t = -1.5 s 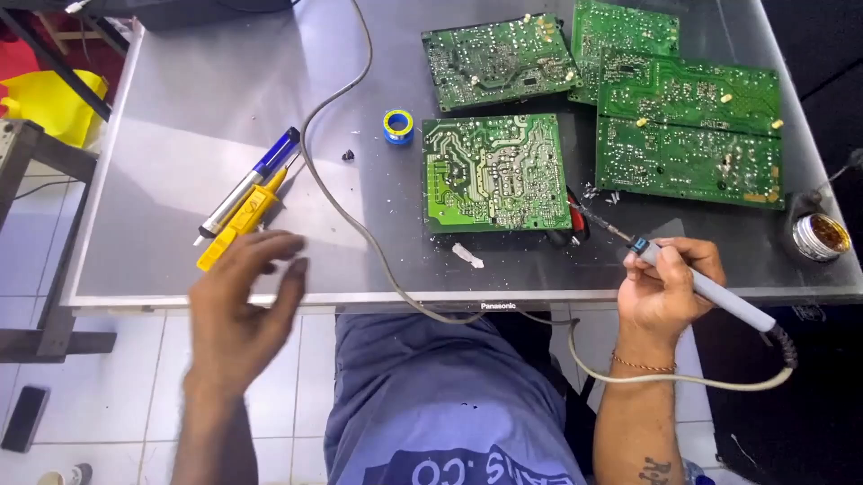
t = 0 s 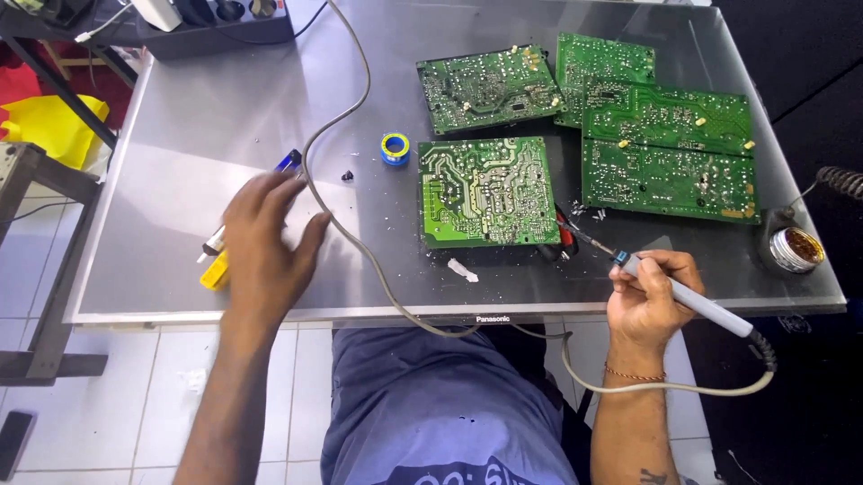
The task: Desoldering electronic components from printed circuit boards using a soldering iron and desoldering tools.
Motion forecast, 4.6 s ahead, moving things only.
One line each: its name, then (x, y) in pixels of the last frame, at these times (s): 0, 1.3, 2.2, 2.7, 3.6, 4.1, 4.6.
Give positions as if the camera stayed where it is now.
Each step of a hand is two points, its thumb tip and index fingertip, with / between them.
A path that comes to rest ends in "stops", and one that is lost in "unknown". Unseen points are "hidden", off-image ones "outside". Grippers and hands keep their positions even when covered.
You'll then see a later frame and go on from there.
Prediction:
grey soldering iron: (661, 280) (679, 246) (557, 232) (550, 248) (542, 276) (529, 279) (693, 274)
blue and yellow solder spool: (395, 150) (423, 193) (492, 245) (487, 249) (498, 248) (482, 240) (266, 133)
left hand: (325, 213)/(303, 181) (430, 212)/(438, 182) (502, 263)/(505, 225) (497, 253)/(478, 231) (493, 233)/(482, 235) (475, 228)/(475, 225) (265, 120)/(259, 119)
right hand: (646, 264)/(645, 263) (703, 264)/(686, 212) (518, 227)/(529, 214) (509, 242)/(525, 229) (483, 264)/(524, 254) (480, 261)/(508, 261) (681, 284)/(699, 236)

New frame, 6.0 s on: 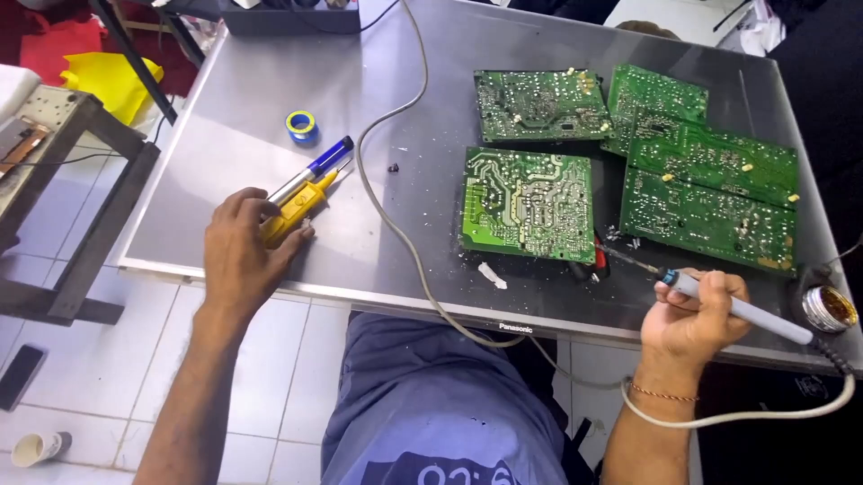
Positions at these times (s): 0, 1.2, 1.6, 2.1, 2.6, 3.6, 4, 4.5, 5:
grey soldering iron: (701, 292) (697, 291) (697, 289) (687, 293) (685, 295) (656, 304) (643, 330) (667, 337) (662, 313)
yellow tester screwdriver: (299, 206) (293, 245) (273, 254) (484, 140) (506, 171) (581, 364) (569, 335) (594, 305) (588, 300)
left hand: (309, 231)/(276, 212) (293, 272)/(274, 256) (252, 273)/(236, 252) (501, 136)/(480, 114) (512, 173)/(497, 145) (570, 386)/(573, 348) (575, 336)/(599, 320) (629, 429)/(578, 379) (604, 396)/(625, 343)
right hand: (713, 278)/(702, 292) (697, 279)/(692, 278) (699, 273)/(695, 279) (684, 279)/(684, 294) (676, 282)/(676, 292) (608, 322)/(641, 295) (592, 376)/(639, 329) (603, 342)/(660, 328) (612, 371)/(692, 346)

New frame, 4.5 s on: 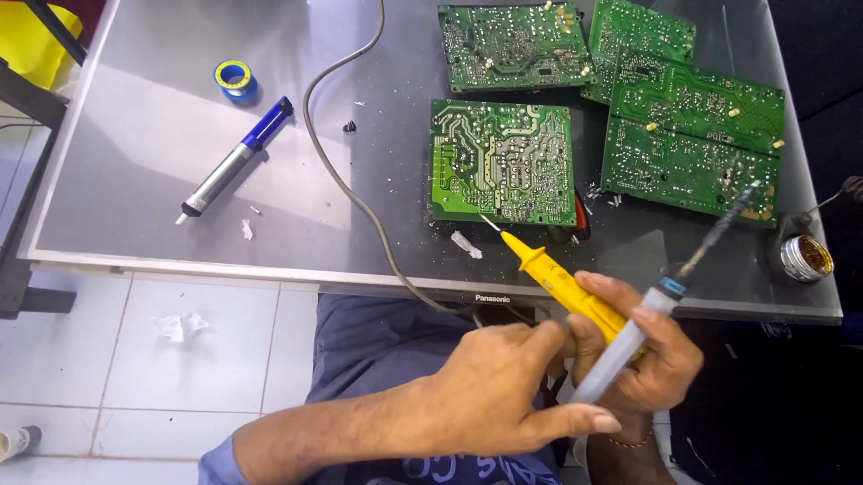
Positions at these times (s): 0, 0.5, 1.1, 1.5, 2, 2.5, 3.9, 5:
grey soldering iron: (647, 318) (642, 294) (443, 140) (443, 124) (435, 123) stops
yellow tester screwdriver: (569, 290) (563, 286) (675, 280) (619, 278) (614, 270) (611, 269) (656, 312) (633, 283)
left hand: (605, 425)/(551, 364) (579, 388)/(602, 327) (461, 205)/(426, 217) (464, 191)/(422, 186) (461, 188)/(418, 187) (461, 190)/(424, 194) stops
right hand: (578, 323)/(640, 309) (587, 356)/(676, 334) (704, 319)/(717, 290) (621, 292)/(637, 281) (608, 287)/(619, 249) (610, 279)/(614, 252) (664, 337)/(680, 283) (583, 262)/(603, 249)

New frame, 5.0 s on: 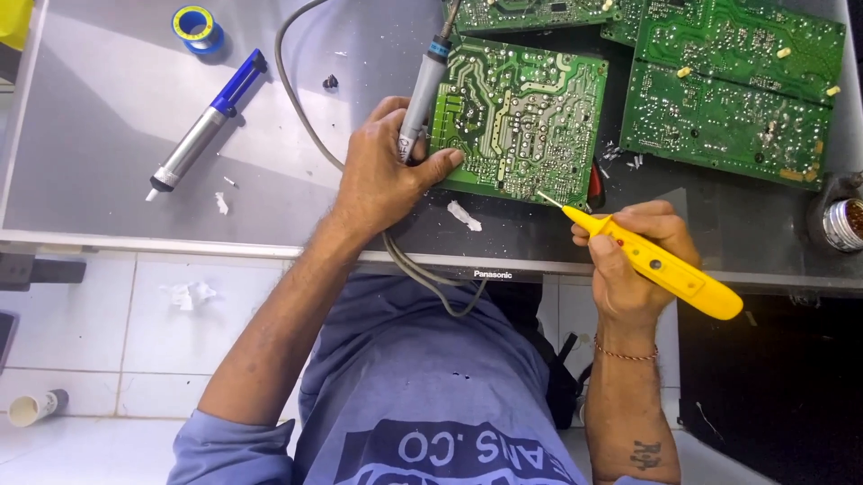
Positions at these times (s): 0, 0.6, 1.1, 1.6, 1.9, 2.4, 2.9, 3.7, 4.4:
yellow tester screwdriver: (653, 263) (633, 276) (630, 280) (629, 280) (628, 273) (627, 273) (633, 274) stops
right hand: (597, 238)/(620, 222) (574, 246)/(600, 231) (569, 251)/(594, 237) (568, 254)/(591, 240) (569, 249)/(595, 232) (568, 253)/(592, 234) (574, 257)/(596, 241) (576, 254)/(597, 236) (581, 257)/(602, 233)

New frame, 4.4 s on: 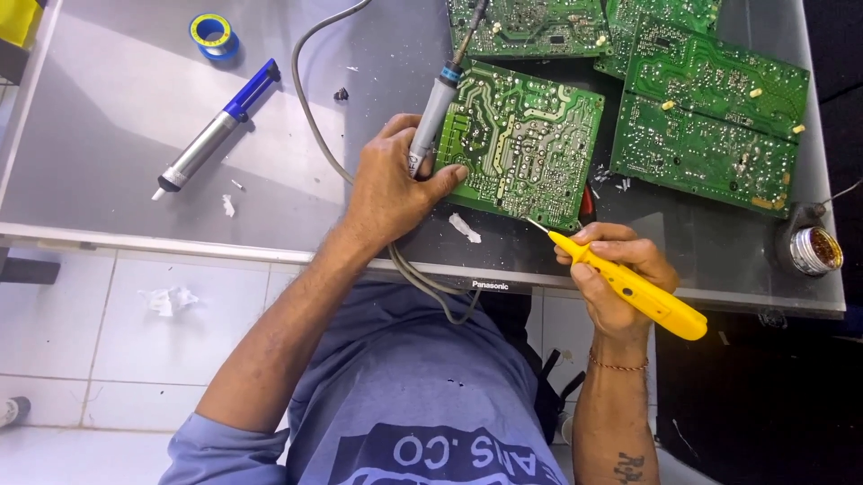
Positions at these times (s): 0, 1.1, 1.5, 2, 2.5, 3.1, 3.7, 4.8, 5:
yellow tester screwdriver: (627, 284) (631, 285) (628, 286) (625, 283) (627, 282) (625, 281) (612, 285) (516, 269) (519, 261)
light green square circuit board: (518, 145) (521, 148) (522, 150) (523, 151) (529, 155) (531, 156) (533, 157) (521, 152) (515, 147)
right hand: (576, 269)/(597, 247) (580, 272)/(600, 254) (575, 273)/(595, 252) (572, 275)/(589, 253) (573, 278)/(589, 254) (570, 283)/(584, 259) (557, 293)/(566, 276) (503, 249)/(515, 238) (516, 234)/(525, 230)

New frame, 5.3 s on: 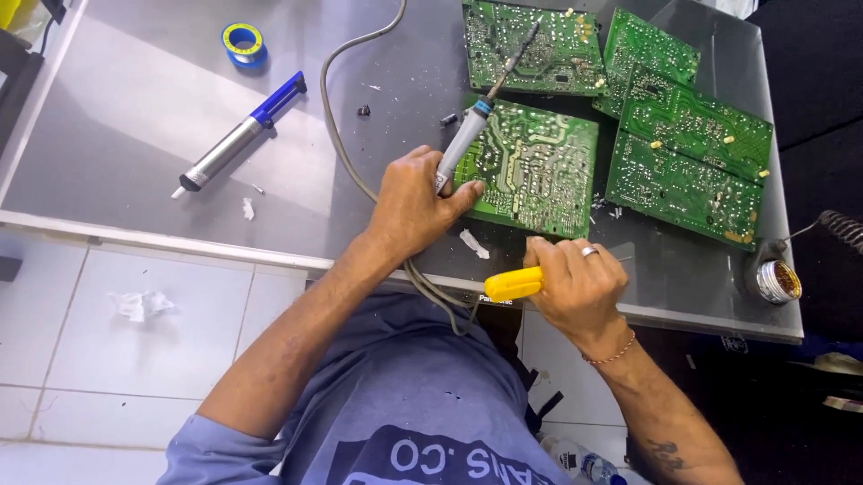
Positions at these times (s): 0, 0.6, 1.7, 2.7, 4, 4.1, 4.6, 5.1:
yellow tester screwdriver: (525, 282) (581, 296) (662, 246) (659, 252) (658, 264) (656, 260) (652, 248) (651, 247)
right hand: (526, 247)/(535, 251) (566, 260)/(571, 245) (618, 227)/(623, 213) (611, 231)/(618, 215) (607, 238)/(620, 219) (602, 235)/(614, 217) (605, 230)/(610, 213) (602, 232)/(610, 211)

